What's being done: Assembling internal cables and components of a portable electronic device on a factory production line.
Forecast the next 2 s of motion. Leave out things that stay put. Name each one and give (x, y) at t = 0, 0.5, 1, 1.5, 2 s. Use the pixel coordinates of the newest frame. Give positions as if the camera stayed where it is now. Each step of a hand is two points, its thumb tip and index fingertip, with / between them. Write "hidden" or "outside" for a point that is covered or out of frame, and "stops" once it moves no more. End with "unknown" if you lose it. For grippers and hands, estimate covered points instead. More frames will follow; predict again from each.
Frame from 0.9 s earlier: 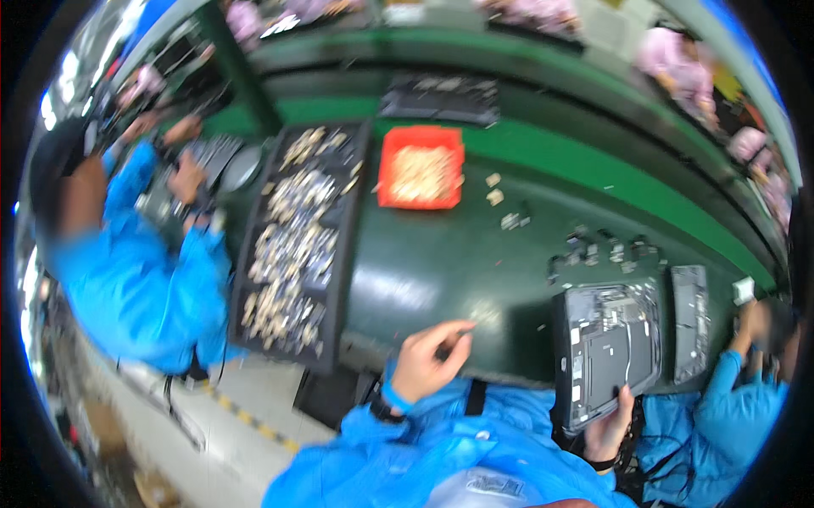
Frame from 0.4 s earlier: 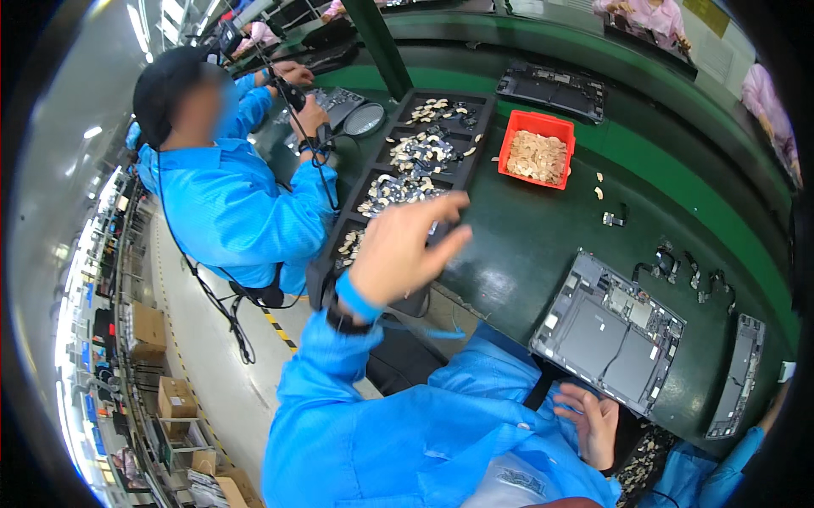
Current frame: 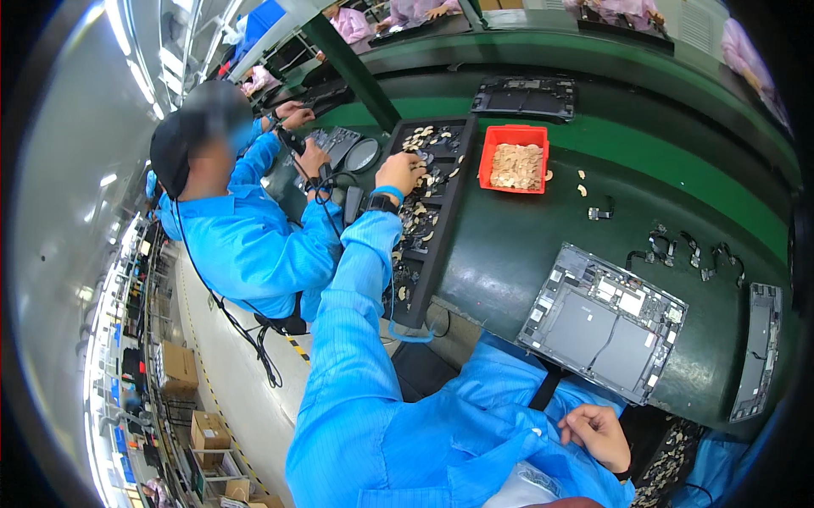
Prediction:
small black cable component: hidden (410, 131) (648, 184) (617, 178) (613, 168)
left hand: (422, 168)/(419, 160) (412, 136)/(412, 126) (643, 183)/(644, 179) (614, 186)/(602, 171) (613, 187)/(614, 170)
right hand: (570, 420)/(560, 429) (640, 434)/(640, 425) (644, 194)/(637, 189) (630, 191)/(622, 172) (627, 194)/(619, 172)

